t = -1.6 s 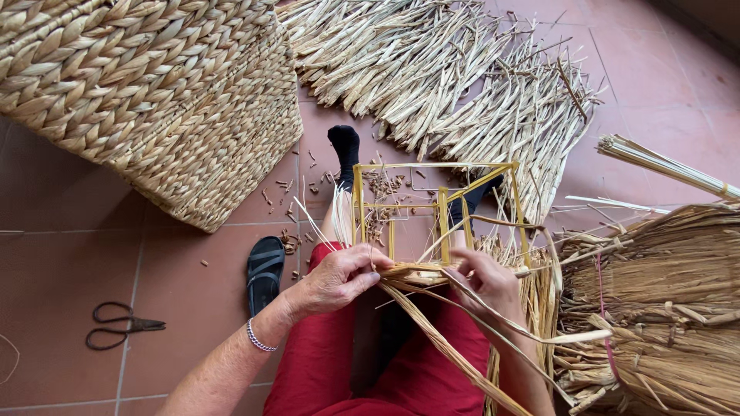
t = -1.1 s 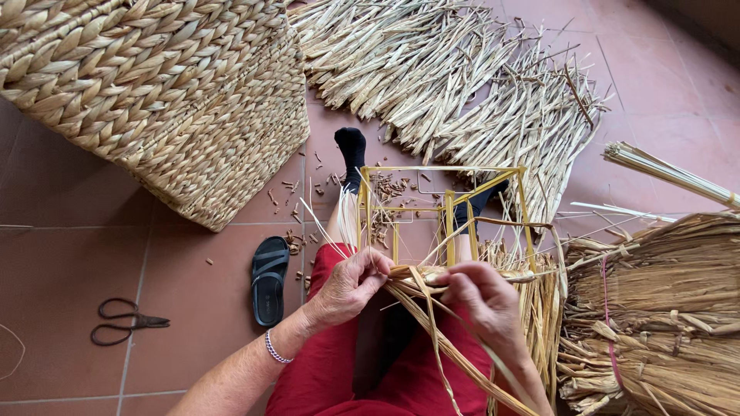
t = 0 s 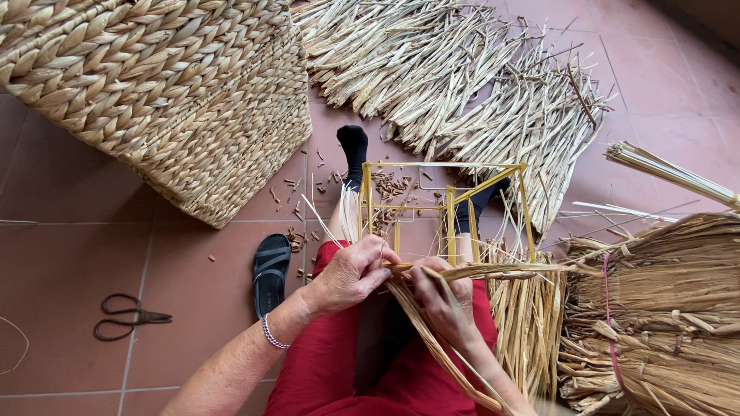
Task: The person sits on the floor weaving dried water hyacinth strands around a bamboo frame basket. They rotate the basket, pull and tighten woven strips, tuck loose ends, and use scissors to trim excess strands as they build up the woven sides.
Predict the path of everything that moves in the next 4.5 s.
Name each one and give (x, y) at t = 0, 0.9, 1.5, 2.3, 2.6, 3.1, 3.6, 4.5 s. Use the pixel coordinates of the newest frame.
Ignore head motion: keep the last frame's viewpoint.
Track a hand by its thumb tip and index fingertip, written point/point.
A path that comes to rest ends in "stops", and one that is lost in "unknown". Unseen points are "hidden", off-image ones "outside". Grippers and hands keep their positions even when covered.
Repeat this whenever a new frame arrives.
bunch of water hyacinth weaving strands: (420, 318) (406, 333) (411, 337) (413, 338) (442, 327) (430, 327) (429, 328) (444, 321)
left hand: (386, 272)/(392, 264) (394, 267)/(391, 262) (407, 270)/(401, 268) (405, 269)/(404, 267) (404, 259)/(401, 256) (406, 260)/(406, 262) (406, 269)/(410, 270) (392, 279)/(416, 271)
right hand: (416, 279)/(410, 266) (394, 308)/(400, 302) (417, 314)/(384, 323) (390, 324)/(406, 307) (406, 306)/(412, 288) (447, 283)/(458, 261) (448, 259)/(451, 255) (416, 310)/(426, 293)

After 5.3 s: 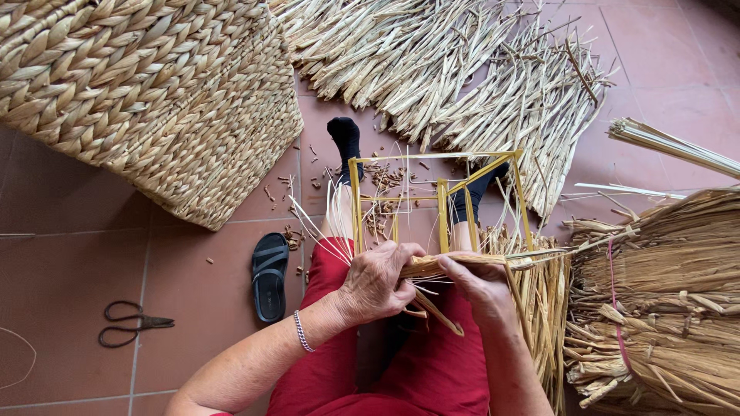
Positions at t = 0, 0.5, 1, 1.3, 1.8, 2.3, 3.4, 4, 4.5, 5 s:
bunch of water hyacinth weaving strands: (460, 265) (458, 273) (438, 310) (433, 308) (450, 300) (450, 288) (424, 308) (431, 282) (430, 279) (438, 276)
left hand: (405, 279)/(418, 250) (393, 284)/(401, 276) (400, 259)/(397, 256) (398, 259)/(407, 243) (398, 259)/(405, 210) (393, 251)/(394, 208) (407, 264)/(411, 259) (383, 290)/(415, 260) (392, 289)/(423, 257) (419, 274)/(425, 248)
right hand: (447, 264)/(443, 258) (430, 274)/(431, 261) (420, 297)/(423, 304) (413, 301)/(411, 304) (440, 284)/(443, 266) (488, 232)/(511, 215) (431, 303)/(396, 298) (427, 289)/(425, 268) (431, 284)/(426, 263) (436, 264)/(443, 259)

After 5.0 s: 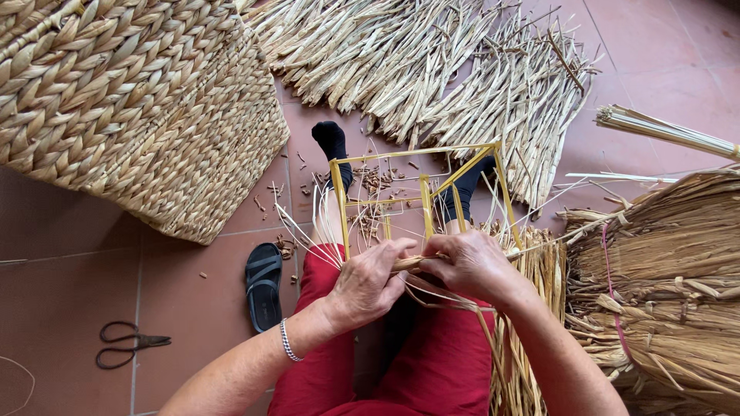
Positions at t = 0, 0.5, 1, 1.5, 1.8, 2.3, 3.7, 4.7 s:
bunch of water hyacinth weaving strands: (425, 277) (419, 281) (421, 307) (429, 309) (428, 291) (434, 266) (441, 226) (449, 250)
left hand: (406, 277)/(410, 250) (411, 263)/(405, 258) (413, 254)/(404, 252) (406, 256)/(401, 257) (406, 256)/(400, 255) (399, 259)/(396, 250) (418, 233)/(411, 234) (414, 283)/(419, 249)
right hand: (424, 265)/(431, 259) (422, 268)/(439, 272) (421, 293)/(417, 297) (432, 332)/(445, 311) (449, 304)/(450, 287) (449, 254)/(459, 252) (435, 237)/(437, 239) (469, 269)/(458, 261)

